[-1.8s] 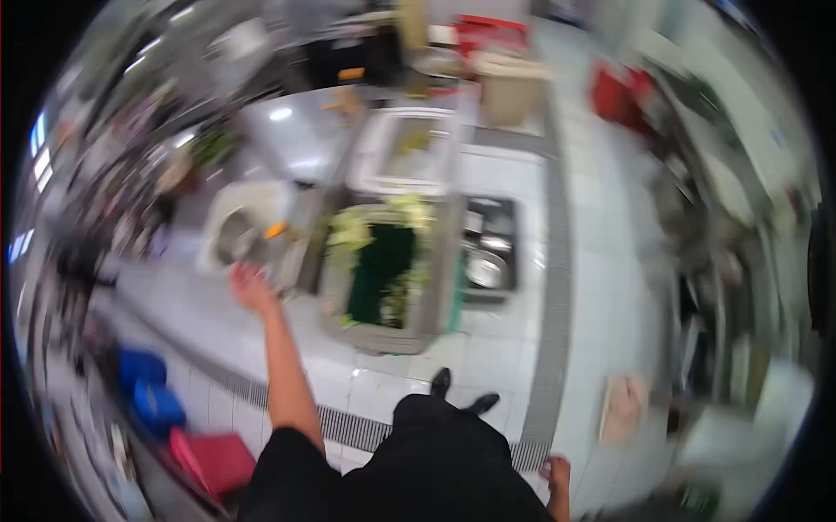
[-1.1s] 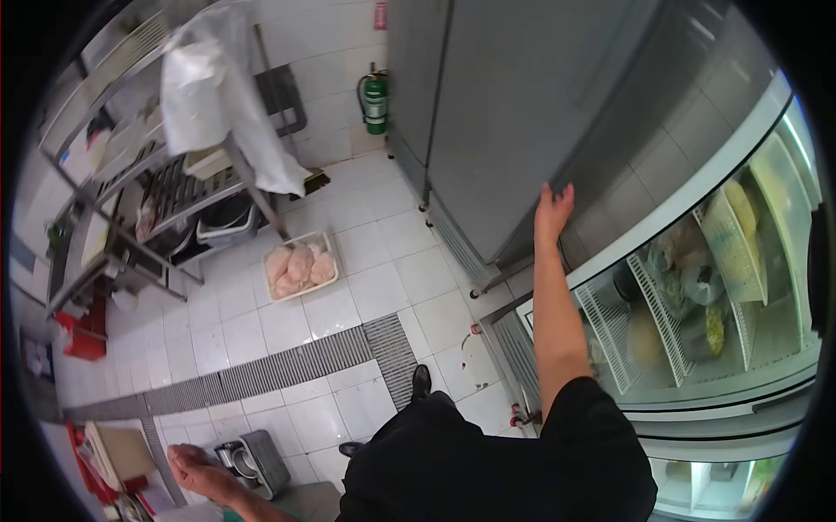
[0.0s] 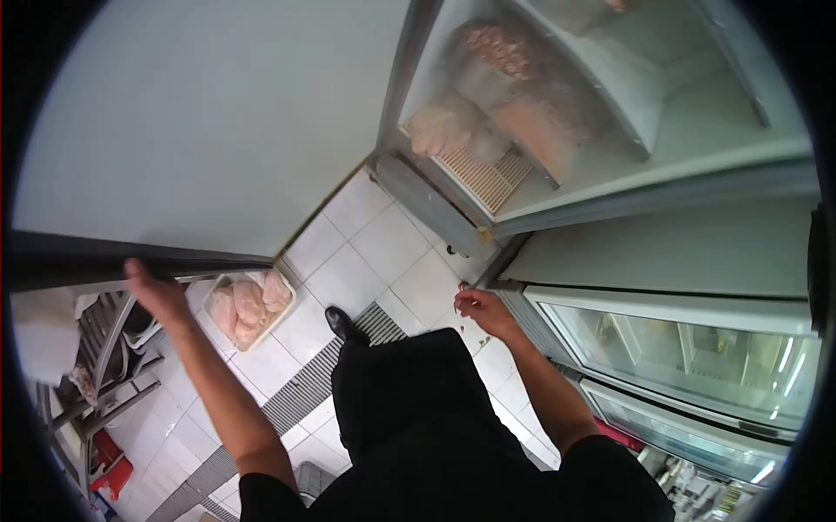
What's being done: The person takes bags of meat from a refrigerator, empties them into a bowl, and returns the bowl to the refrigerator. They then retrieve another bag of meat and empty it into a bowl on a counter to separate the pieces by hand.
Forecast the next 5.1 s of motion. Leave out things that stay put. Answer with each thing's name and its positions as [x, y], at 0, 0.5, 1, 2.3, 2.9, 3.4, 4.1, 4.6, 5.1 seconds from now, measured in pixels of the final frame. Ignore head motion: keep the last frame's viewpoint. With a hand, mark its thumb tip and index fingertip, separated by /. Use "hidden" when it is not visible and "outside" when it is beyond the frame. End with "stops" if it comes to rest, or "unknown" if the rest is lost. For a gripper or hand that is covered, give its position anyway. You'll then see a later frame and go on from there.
grey refrigerator door: [202, 130] [267, 156] [274, 152] outside stops
knotted plastic bag of pinkish meat: hidden hidden hidden [415, 174] [371, 200] [387, 193] [327, 342] [471, 415] [544, 478]
knotted plastic bag of dark red meat: hidden hidden hidden hidden hidden [475, 161] [492, 509] outside outside
left hand: [141, 260]/[135, 247] [165, 232]/[160, 229] [161, 260]/[134, 256] [392, 170]/[400, 163] [359, 195]/[362, 190] [378, 183]/[379, 177] [366, 299]/[365, 302] [504, 432]/[498, 430] [560, 484]/[557, 483]
right hand: [456, 303]/[456, 300] [472, 151]/[482, 141] [475, 88]/[481, 79] [438, 158]/[434, 144] [496, 85]/[497, 81] [489, 165]/[486, 160] [493, 517]/[499, 514] outside outside

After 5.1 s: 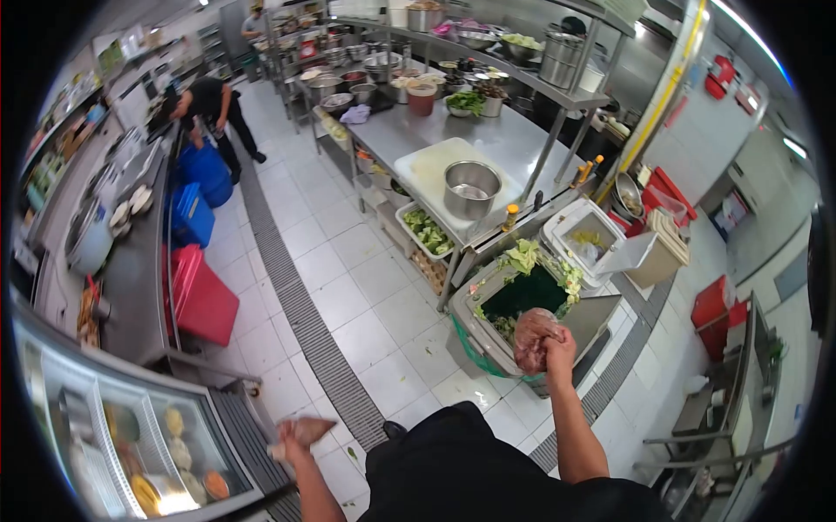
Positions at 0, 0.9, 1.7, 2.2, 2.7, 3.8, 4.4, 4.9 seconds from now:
knotted plastic bag of pinkish meat: [307, 432] [453, 153] stops
knotted plastic bag of dark red meat: [537, 339] [530, 249] [424, 159] [430, 166] [429, 163] [476, 150] [472, 179] [476, 169]
left hand: [285, 424]/[287, 421] [441, 136]/[439, 134] [417, 155]/[418, 151] [418, 158]/[419, 157] [419, 161]/[419, 149] [480, 134]/[479, 141] [483, 160]/[482, 169] [473, 157]/[475, 157]
right hand: [546, 342]/[548, 329] [535, 255]/[544, 249] [426, 160]/[443, 157] [446, 168]/[454, 161] [443, 160]/[447, 158] [485, 149]/[492, 148] [491, 164]/[486, 172] [493, 162]/[495, 164]

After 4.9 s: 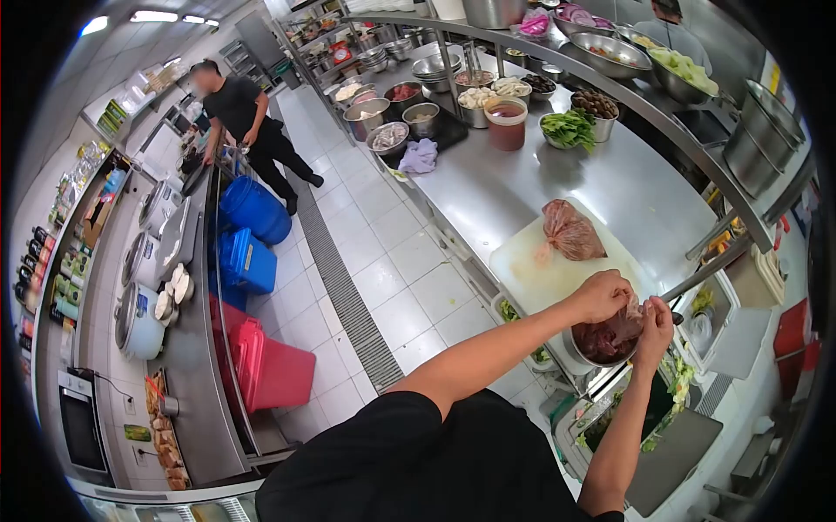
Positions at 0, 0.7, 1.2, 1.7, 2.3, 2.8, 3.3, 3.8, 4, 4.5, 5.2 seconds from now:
knotted plastic bag of pinkish meat: [572, 231] [572, 231] [572, 231] [576, 240] [557, 236] [551, 248] [548, 235] [545, 229] [561, 219] [631, 272] [616, 320]
knotted plastic bag of dark red meat: [624, 317] [632, 319] [705, 329] hidden hidden hidden hidden hidden hidden hidden hidden
left hand: [625, 300]/[626, 297] [622, 308]/[626, 304] [575, 283]/[579, 284] [570, 220]/[570, 211] [545, 229]/[541, 202] [543, 243]/[538, 239] [540, 226]/[538, 212] [520, 228]/[523, 218] [531, 203]/[541, 205] [633, 236]/[621, 246] [633, 310]/[617, 310]
right hand: [649, 303]/[650, 300] [623, 319]/[627, 306] [721, 324]/[708, 320] [671, 295]/[666, 290] [576, 238]/[589, 225] [562, 236]/[568, 228] [560, 221]/[562, 220] [567, 212]/[562, 209] [580, 207]/[576, 198] [627, 296]/[638, 262] [614, 340]/[615, 339]

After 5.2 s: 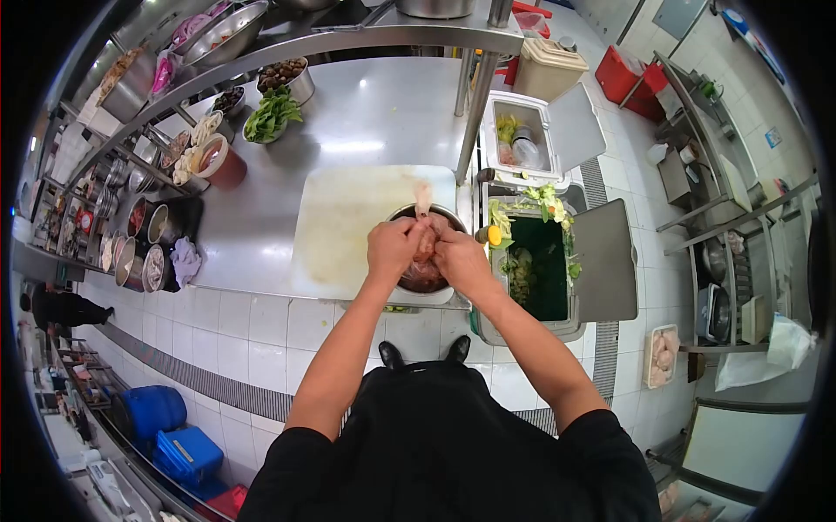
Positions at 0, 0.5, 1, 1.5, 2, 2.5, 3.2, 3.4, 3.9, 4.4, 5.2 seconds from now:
knotted plastic bag of pinkish meat: [425, 238] [434, 240] [431, 239] [424, 237] [424, 197] [530, 113] [513, 152] stops
left hand: [426, 219]/[416, 231] [429, 227]/[417, 236] [425, 213]/[430, 220] [423, 238]/[422, 240] [426, 191]/[434, 200] [426, 265]/[438, 245] [406, 286]/[409, 270] [399, 266]/[403, 251] [392, 289]/[394, 269] [397, 230]/[401, 219] [418, 318]/[417, 315]
right hand: [440, 255]/[440, 253] [445, 220]/[446, 225] [455, 226]/[453, 219] [437, 225]/[433, 222] [426, 216]/[433, 189] [551, 121]/[552, 121] [440, 259]/[437, 257] [436, 263]/[431, 258] [459, 266]/[461, 260] [472, 299]/[474, 295] [518, 457]/[515, 460]

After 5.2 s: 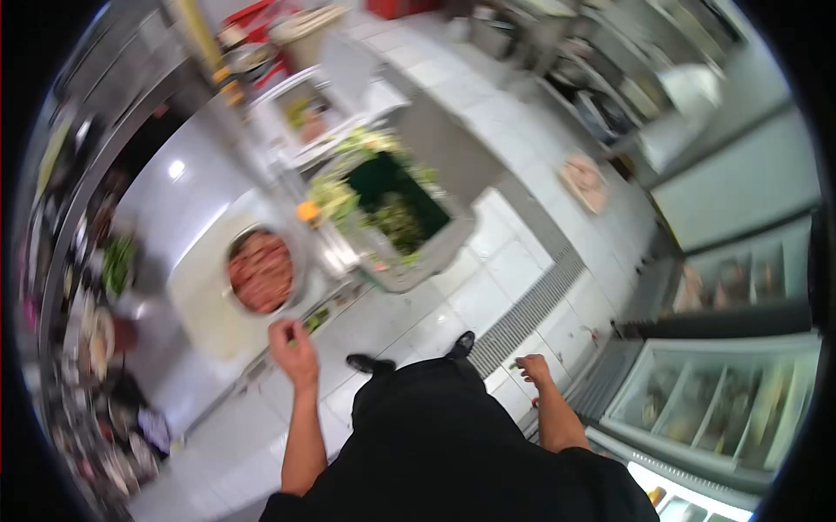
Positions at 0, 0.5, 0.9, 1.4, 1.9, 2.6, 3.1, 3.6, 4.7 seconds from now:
knotted plastic bag of red meat: hidden hidden hidden hidden hidden hidden hidden [708, 295] [626, 149]
left hand: [297, 325]/[295, 324] [405, 350]/[405, 354] [507, 277]/[501, 281] [593, 183]/[589, 185] [583, 214]/[578, 216] [603, 227]/[598, 227] [609, 226]/[604, 226] [642, 237]/[637, 239] [635, 162]/[609, 126]
right hand: [516, 360]/[517, 364] [577, 342]/[577, 339] [633, 291]/[632, 292] [681, 292]/[678, 296] [699, 310]/[700, 314] [704, 329]/[707, 332] [707, 330]/[710, 332] [710, 296]/[711, 296] [628, 150]/[615, 135]

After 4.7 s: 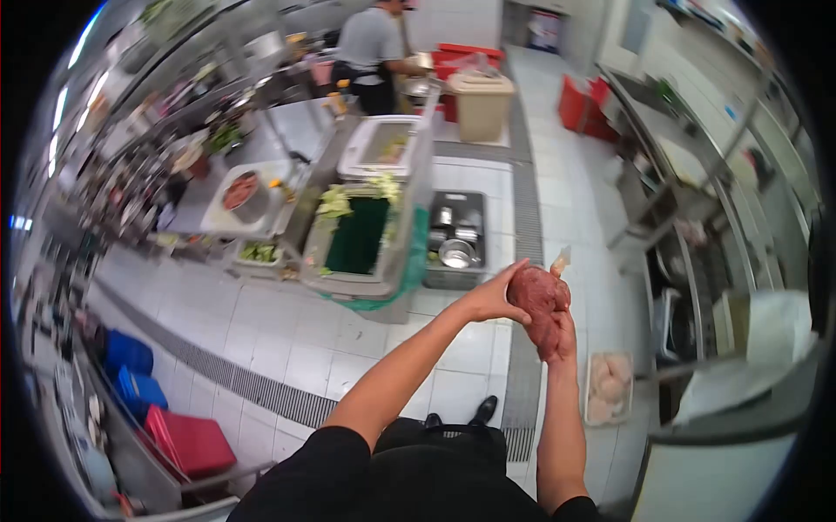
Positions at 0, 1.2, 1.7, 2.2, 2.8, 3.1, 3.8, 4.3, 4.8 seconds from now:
knotted plastic bag of red meat: [541, 307] [221, 163] [222, 171] [227, 171] [220, 165] [226, 169] [234, 176] [232, 174] [230, 169]
left hand: [527, 323]/[525, 259] [216, 163]/[216, 158] [222, 170]/[213, 164] [218, 176]/[214, 164] [208, 184]/[208, 172] [217, 162]/[222, 164] [227, 172]/[222, 164] [231, 176]/[230, 173] [224, 163]/[227, 166]
right hand: [552, 314]/[550, 287] [225, 161]/[229, 146] [226, 166]/[227, 160] [234, 158]/[237, 157] [230, 142]/[227, 145] [231, 158]/[227, 161] [248, 165]/[253, 161] [231, 156]/[234, 154] [239, 159]/[239, 160]

